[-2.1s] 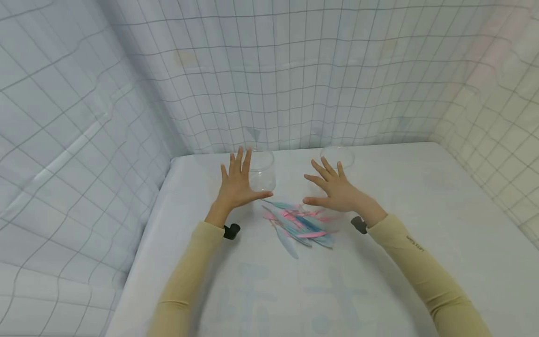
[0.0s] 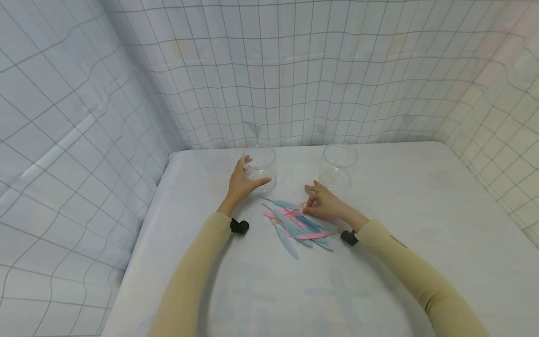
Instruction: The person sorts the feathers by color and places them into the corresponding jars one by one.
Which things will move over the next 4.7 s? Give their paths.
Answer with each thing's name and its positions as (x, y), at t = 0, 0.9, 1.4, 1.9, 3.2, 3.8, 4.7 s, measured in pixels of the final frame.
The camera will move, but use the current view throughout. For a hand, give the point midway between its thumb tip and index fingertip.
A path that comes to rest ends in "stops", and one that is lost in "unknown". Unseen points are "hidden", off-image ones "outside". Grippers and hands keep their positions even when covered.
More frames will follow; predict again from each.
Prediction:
light blue feather: (318, 219) (318, 205) (306, 190) (288, 165) (257, 169) stops
right hand: (298, 211) (300, 190) (291, 172) (278, 145) (274, 159) (279, 200) (281, 215)

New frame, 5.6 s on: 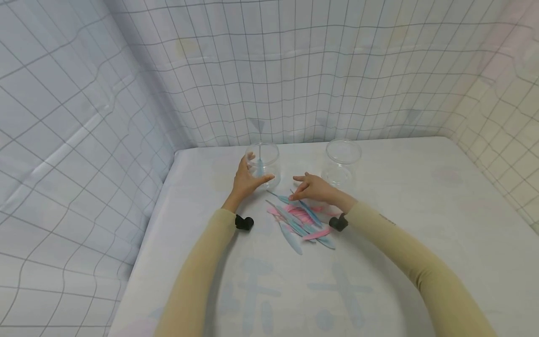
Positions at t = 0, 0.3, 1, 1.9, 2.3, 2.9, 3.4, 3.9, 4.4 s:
darker blue feather: (310, 212) (308, 206) (294, 184) (271, 140) (267, 147) (264, 163) stops
right hand: (283, 200) (282, 192) (273, 169) (263, 120) (257, 130) (270, 148) (282, 186) (290, 204) (291, 209)

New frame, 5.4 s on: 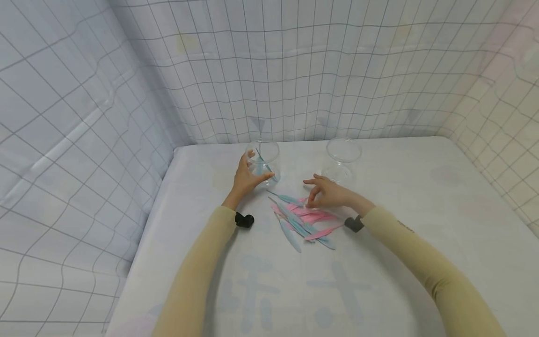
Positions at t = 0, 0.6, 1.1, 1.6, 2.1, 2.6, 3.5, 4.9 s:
pale gray-blue feather: (324, 210) (319, 192) (299, 168) (277, 139) (270, 145) (267, 162) stops
right hand: (300, 206) (294, 179) (285, 146) (268, 114) (259, 127) (269, 147) (272, 191) (277, 199)

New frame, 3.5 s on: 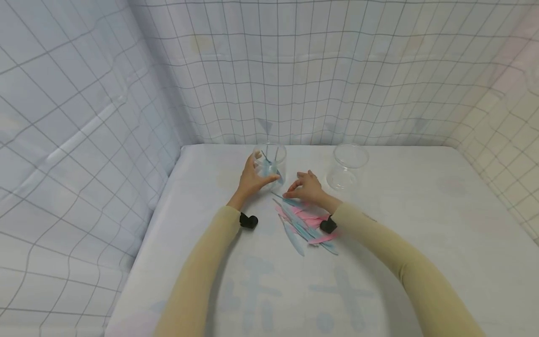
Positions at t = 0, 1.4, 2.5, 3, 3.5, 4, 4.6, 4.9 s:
short light blue feather: (292, 201) (294, 200) (279, 147) (273, 163) (269, 167) (269, 167) (269, 167) hidden
right hand: (279, 194) (283, 202) (269, 136) (267, 148) (277, 152) (288, 178) (295, 213) (295, 218)

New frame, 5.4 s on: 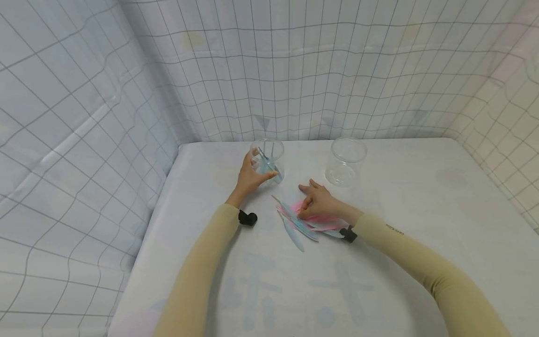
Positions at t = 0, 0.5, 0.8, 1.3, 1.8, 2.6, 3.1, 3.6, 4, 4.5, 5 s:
slender light blue feather: (329, 233) (330, 234) (331, 232) (328, 233) (323, 229) (310, 200) (299, 172) (286, 148) (275, 142) (272, 161) (271, 165)
right hand: (292, 216) (292, 220) (296, 216) (297, 217) (295, 217) (290, 183) (283, 152) (279, 120) (268, 115) (269, 142) (280, 162)

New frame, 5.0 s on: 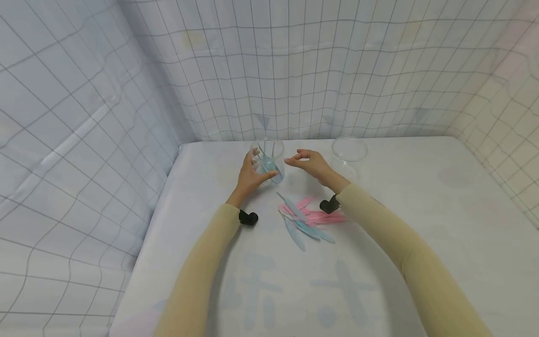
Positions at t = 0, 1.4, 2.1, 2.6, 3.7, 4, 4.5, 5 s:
light blue feather with long quill: (292, 207) (294, 207) (295, 205) (298, 204) (296, 173) (290, 162) (280, 144) (274, 145)
right hand: (280, 161) (275, 201) (276, 201) (276, 196) (278, 163) (274, 148) (269, 127) (263, 124)

